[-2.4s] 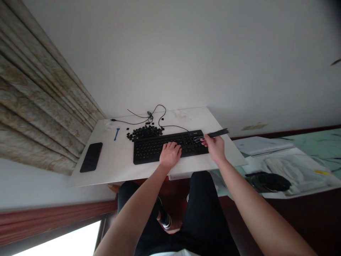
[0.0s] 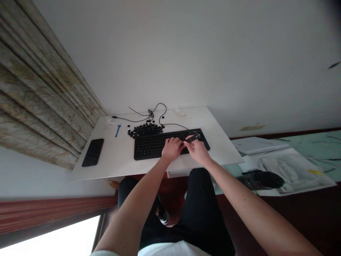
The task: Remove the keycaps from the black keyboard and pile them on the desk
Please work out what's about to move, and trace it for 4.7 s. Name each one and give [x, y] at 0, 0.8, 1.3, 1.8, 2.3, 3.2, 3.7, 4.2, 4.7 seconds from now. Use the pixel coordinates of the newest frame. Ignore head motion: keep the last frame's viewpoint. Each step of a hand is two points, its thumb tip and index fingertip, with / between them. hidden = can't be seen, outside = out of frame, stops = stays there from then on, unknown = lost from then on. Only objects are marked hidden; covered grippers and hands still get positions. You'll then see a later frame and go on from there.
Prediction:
black-handled wire keycap puller: [192, 139] [192, 131] [191, 135] [192, 133] [194, 134] [193, 138] [194, 139] [195, 129] [196, 132]
right hand: [183, 143]/[184, 141] [185, 137]/[187, 136] [183, 140]/[186, 139] [184, 139]/[186, 137] [185, 139]/[188, 138] [185, 142]/[187, 141] [185, 142]/[186, 142] [186, 134]/[188, 134] [187, 136]/[190, 136]

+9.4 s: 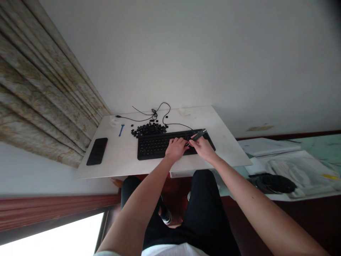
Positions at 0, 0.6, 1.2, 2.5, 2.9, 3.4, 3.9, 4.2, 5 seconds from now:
black-handled wire keycap puller: [197, 137] [198, 134] [227, 136] [228, 136] [214, 134] [203, 134] [205, 137] [204, 139] [229, 137]
left hand: [188, 148]/[187, 145] [188, 145]/[187, 142] [181, 141]/[183, 138] [191, 148]/[193, 144] [191, 149]/[191, 142] [194, 148]/[192, 144] [194, 147]/[192, 146] [194, 147]/[193, 145] [190, 145]/[192, 144]
right hand: [189, 141]/[190, 139] [190, 138]/[191, 136] [217, 133]/[216, 136] [218, 134]/[216, 137] [203, 138]/[204, 137] [194, 140]/[197, 139] [195, 141]/[197, 139] [195, 143]/[195, 142] [219, 133]/[219, 137]

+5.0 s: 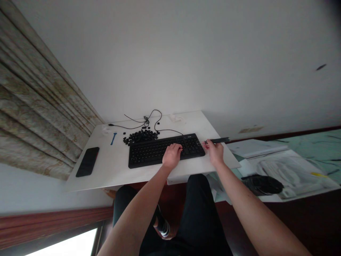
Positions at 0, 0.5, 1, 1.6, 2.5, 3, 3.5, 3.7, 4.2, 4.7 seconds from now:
black-handled wire keycap puller: [216, 141] [215, 141] [216, 141] [216, 141] [201, 137] [197, 137] [200, 142] [198, 144] [196, 148] [195, 150]
black keycap: [181, 148] [159, 134] hidden hidden hidden hidden hidden hidden hidden hidden
left hand: [181, 150]/[182, 150] [159, 135]/[161, 136] [175, 143]/[179, 142] [190, 151]/[189, 150] [192, 152]/[190, 148] [190, 151]/[189, 149] stops
right hand: [207, 138]/[207, 141] [206, 140]/[206, 142] [206, 139]/[206, 142] [207, 139]/[207, 142] [194, 143]/[195, 143] [190, 143]/[192, 141] [192, 146]/[192, 145] [191, 148]/[191, 147] [190, 151]/[189, 149] [191, 152]/[189, 150]

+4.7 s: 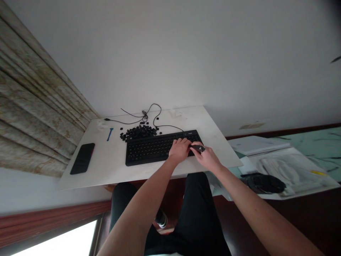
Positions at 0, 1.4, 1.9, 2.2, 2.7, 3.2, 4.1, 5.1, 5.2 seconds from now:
black-handled wire keycap puller: [197, 148] [218, 138] [219, 138] [220, 138] [208, 136] [202, 135] [204, 143] [224, 138] [223, 139]
left hand: [190, 148]/[190, 147] [157, 130]/[158, 131] [192, 149]/[192, 144] [194, 150]/[192, 145] [195, 150]/[192, 145] [194, 148]/[192, 145] [196, 147]/[193, 145] [170, 129]/[170, 130] [164, 129]/[164, 129]
right hand: [191, 150]/[189, 148] [208, 136]/[208, 139] [210, 136]/[208, 139] [210, 136]/[210, 139] [198, 140]/[200, 140] [195, 141]/[196, 139] [197, 146]/[195, 144] [214, 137]/[213, 139] [214, 137]/[213, 138]

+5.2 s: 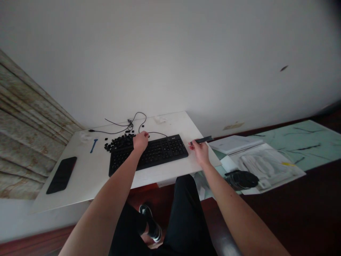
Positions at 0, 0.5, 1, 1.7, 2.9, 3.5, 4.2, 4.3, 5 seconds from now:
black-handled wire keycap puller: [201, 141] [201, 140] [199, 140] [187, 139] [187, 147] [201, 133] [204, 140] [204, 141] [200, 140]
black keycap: hidden hidden hidden hidden hidden [178, 147] [145, 136] [148, 137] [148, 137]
left hand: [148, 136]/[148, 136] [166, 145]/[168, 140] [180, 152]/[178, 146] [180, 151]/[178, 149] [181, 150]/[180, 149] [179, 148]/[180, 146] [144, 136]/[144, 135] [144, 136]/[143, 134] [185, 153]/[182, 148]
right hand: [192, 140]/[193, 141] [193, 140]/[194, 141] [190, 141]/[192, 142] [180, 145]/[182, 142] [180, 151]/[180, 149] [189, 137]/[190, 136] [194, 140]/[195, 141] [194, 140]/[195, 141] [191, 141]/[193, 142]

